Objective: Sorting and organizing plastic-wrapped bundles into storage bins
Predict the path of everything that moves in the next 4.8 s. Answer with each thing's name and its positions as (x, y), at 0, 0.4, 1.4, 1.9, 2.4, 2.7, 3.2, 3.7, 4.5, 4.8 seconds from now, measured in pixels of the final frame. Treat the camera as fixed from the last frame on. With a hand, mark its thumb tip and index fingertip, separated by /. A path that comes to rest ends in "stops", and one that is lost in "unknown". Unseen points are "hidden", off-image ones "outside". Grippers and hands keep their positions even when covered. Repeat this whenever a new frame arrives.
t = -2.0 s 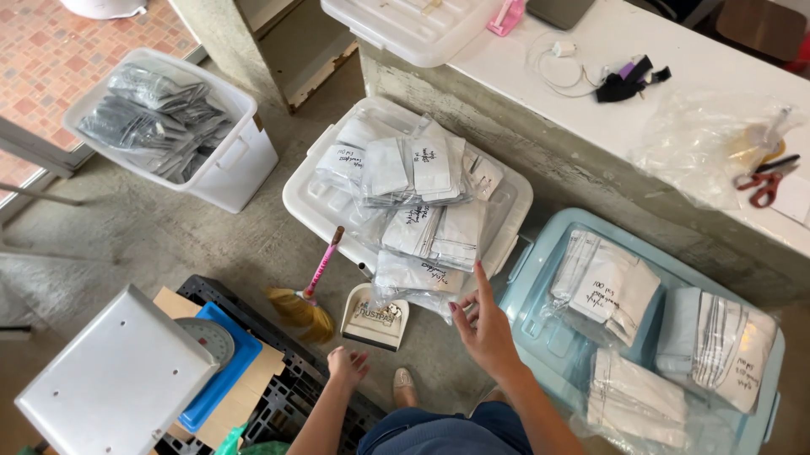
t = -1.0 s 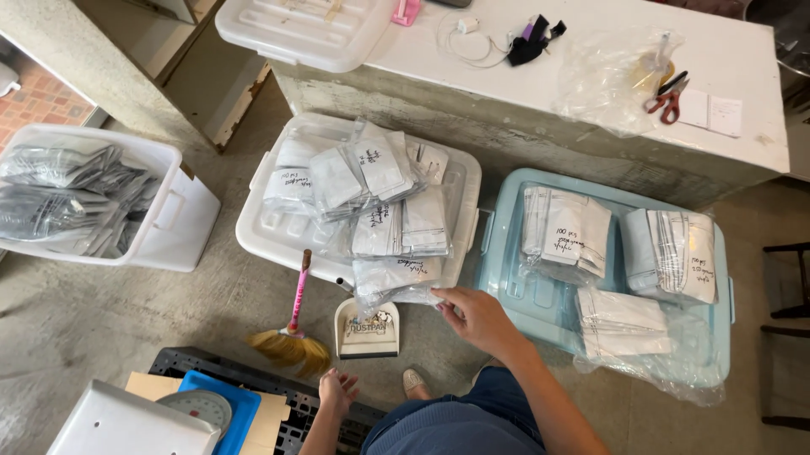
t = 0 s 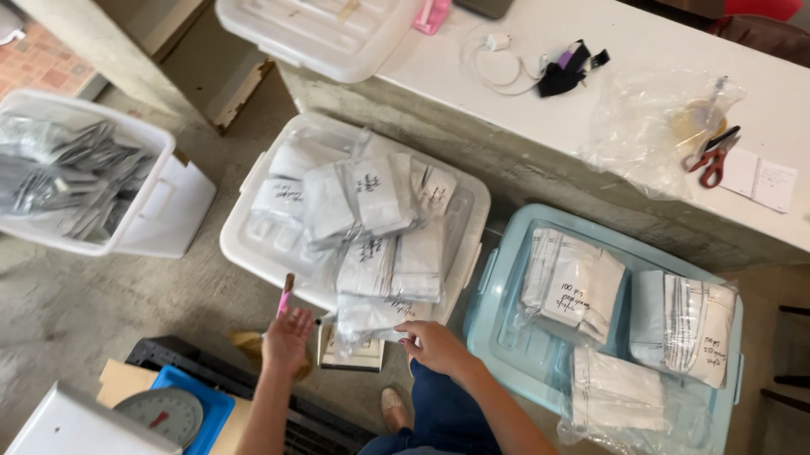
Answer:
plastic-wrapped bundle of white pouches: (683, 326) (683, 326) (683, 326) (682, 323) (688, 331) (624, 328) (421, 382) (317, 423) (139, 398) (80, 369)
left hand: (284, 313)/(290, 308) (331, 246)/(331, 240) (621, 327)/(604, 323) (675, 293)/(636, 306) (625, 293)/(624, 302) (572, 322)/(578, 329) (370, 391)/(399, 380) outside/(291, 448) (102, 437)/(128, 433) (38, 400)/(75, 396)
right hand: (404, 344)/(395, 332) (468, 301)/(473, 292) (739, 350)/(742, 359) (726, 328)/(708, 330) (785, 377)/(754, 346) (709, 353)/(673, 309) (457, 389)/(449, 324) (354, 374)/(349, 359) (178, 356)/(187, 346) (107, 320)/(142, 317)

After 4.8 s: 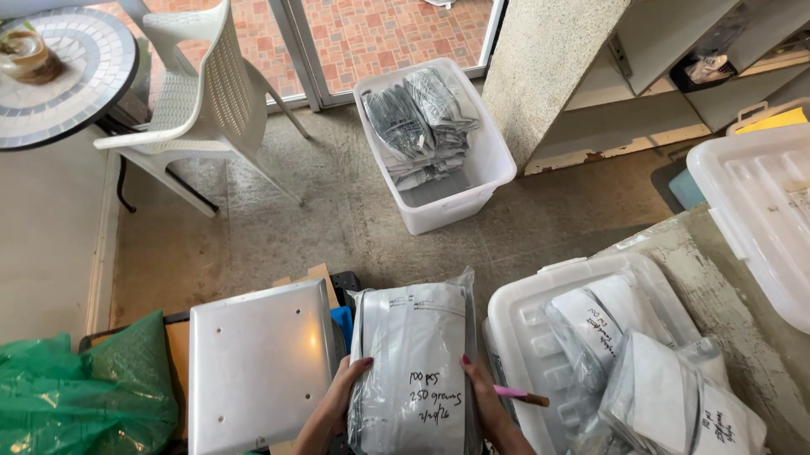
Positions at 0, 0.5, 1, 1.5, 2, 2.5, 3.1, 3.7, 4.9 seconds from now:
plastic-wrapped bundle of white pouches: (411, 369) (443, 221) (458, 149) (466, 160) (464, 173) stops
left hand: (367, 358)/(367, 358) (410, 211)/(413, 231) (441, 141)/(425, 164) (450, 157)/(449, 174) (454, 182)/(445, 188) (456, 172)/(429, 186) (448, 186)/(429, 193) (466, 194)/(464, 190) (625, 384)/(606, 389)
right hand: (463, 356)/(458, 353) (475, 209)/(468, 221) (478, 138)/(485, 155) (471, 152)/(491, 163) (454, 189)/(469, 168) (453, 190)/(465, 166) (454, 197)/(463, 177) (478, 182)/(482, 176) outside

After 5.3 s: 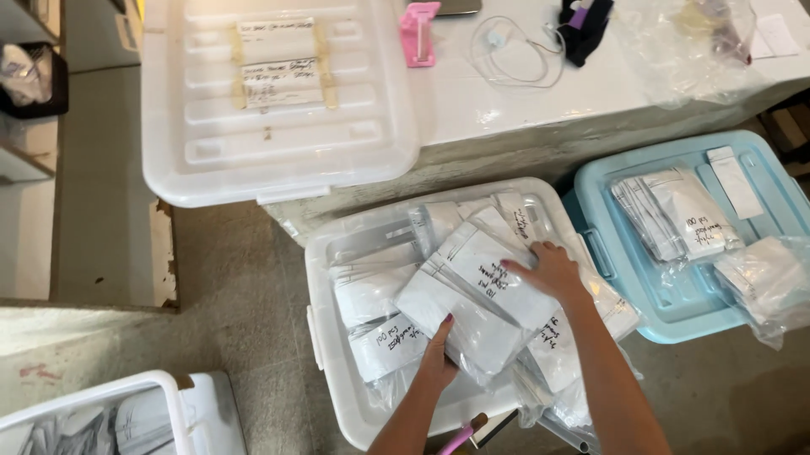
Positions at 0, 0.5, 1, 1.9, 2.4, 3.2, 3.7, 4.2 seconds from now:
plastic-wrapped bundle of white pouches: (478, 293) (375, 374) outside outside outside outside outside outside
left hand: (452, 318)/(458, 319) (352, 403)/(356, 391) outside outside outside outside outside outside
right hand: (500, 265)/(527, 251) (422, 335)/(449, 303) outside/(221, 447) outside outside/(193, 440) (220, 451)/outside (238, 427)/(228, 428) (243, 432)/(234, 432)

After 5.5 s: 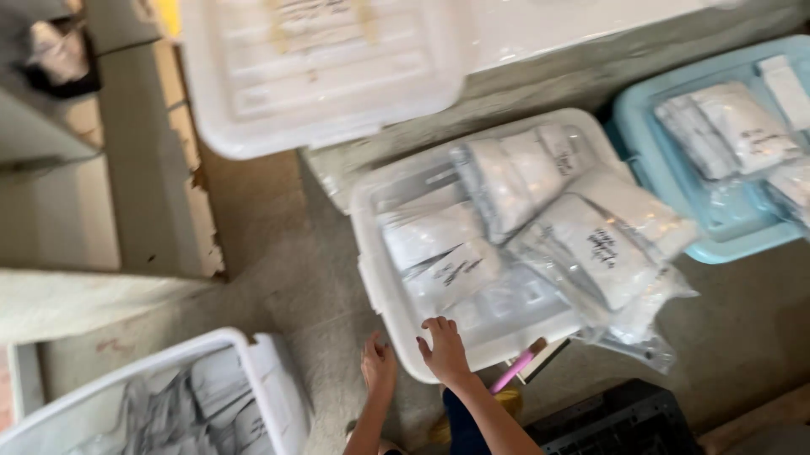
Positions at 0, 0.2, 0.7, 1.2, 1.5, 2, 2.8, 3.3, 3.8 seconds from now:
plastic-wrapped bundle of white pouches: (439, 255) (439, 255) (444, 256) (415, 329) (343, 435) outside (229, 387) (217, 395) (217, 395)
left hand: (384, 342)/(377, 328) (417, 276)/(396, 271) (457, 197)/(427, 189) (386, 288)/(357, 291) (306, 450)/outside outside (259, 398)/(253, 414) (256, 418)/(256, 415) (376, 371)/(371, 359)
right hand: (418, 337)/(421, 326) (467, 296)/(480, 301) (476, 272)/(461, 289) (452, 333)/(461, 325) (367, 403)/(383, 380) outside/(217, 417) (252, 373)/(212, 362) (256, 407)/(244, 388) (417, 344)/(422, 326)

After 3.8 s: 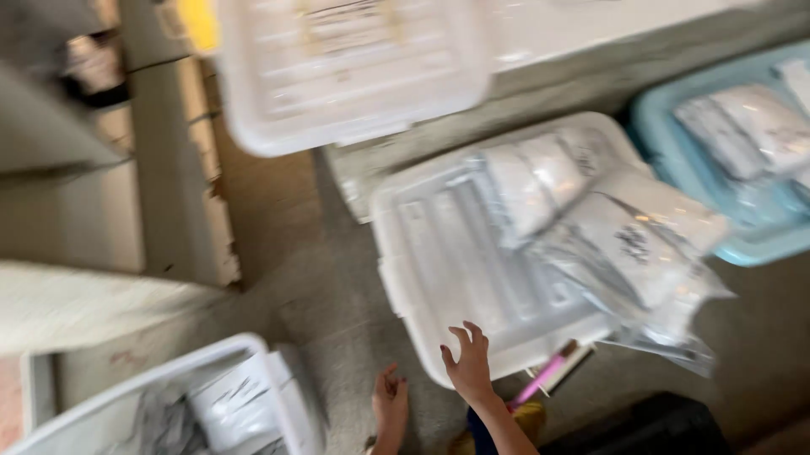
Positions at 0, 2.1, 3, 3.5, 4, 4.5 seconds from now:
plastic-wrapped bundle of white pouches: (671, 316) (671, 316) (624, 267) (629, 259) (633, 259) (513, 285)
left hand: (402, 376)/(396, 364) (394, 306)/(390, 297) (588, 254)/(556, 235) (626, 219)/(577, 225) (555, 201)/(582, 210) (438, 246)/(464, 237)
right hand: (444, 347)/(449, 329) (600, 331)/(605, 312) (648, 287)/(671, 288) (675, 288)/(670, 297) (706, 239)/(747, 210) (565, 232)/(561, 248)

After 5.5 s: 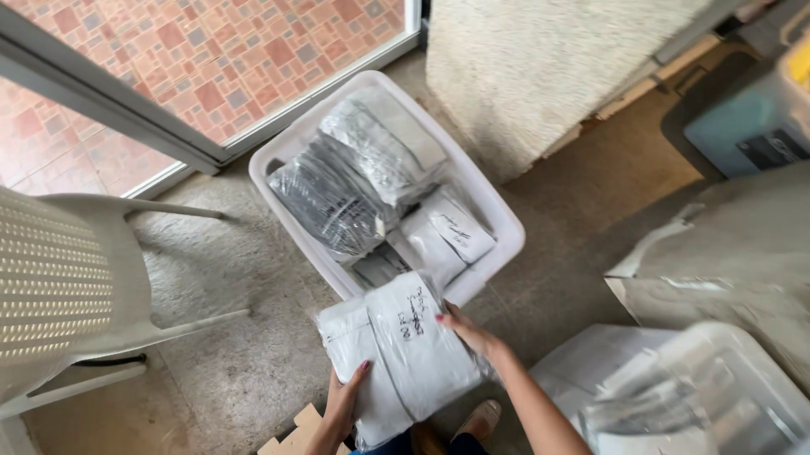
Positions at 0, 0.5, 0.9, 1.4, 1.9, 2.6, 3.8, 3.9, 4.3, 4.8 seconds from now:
plastic-wrapped bundle of white pouches: (399, 354) (377, 297) (389, 281) (392, 276) (392, 278) (391, 278) (398, 279) (397, 273) (399, 272) (403, 266)
left hand: (365, 362)/(348, 355) (381, 314)/(342, 323) (387, 303)/(357, 304) (384, 293)/(359, 298) (375, 284)/(360, 296) (380, 276)/(359, 295) (404, 319)/(383, 273) (406, 318)/(379, 259) (403, 310)/(382, 267) (417, 314)/(424, 304)
right hand: (443, 316)/(438, 299) (393, 254)/(397, 271) (399, 252)/(402, 257) (397, 259)/(417, 257) (408, 265)/(415, 265) (391, 261)/(416, 257) (403, 304)/(383, 259) (403, 300)/(384, 259) (405, 296)/(382, 255) (442, 312)/(450, 296)

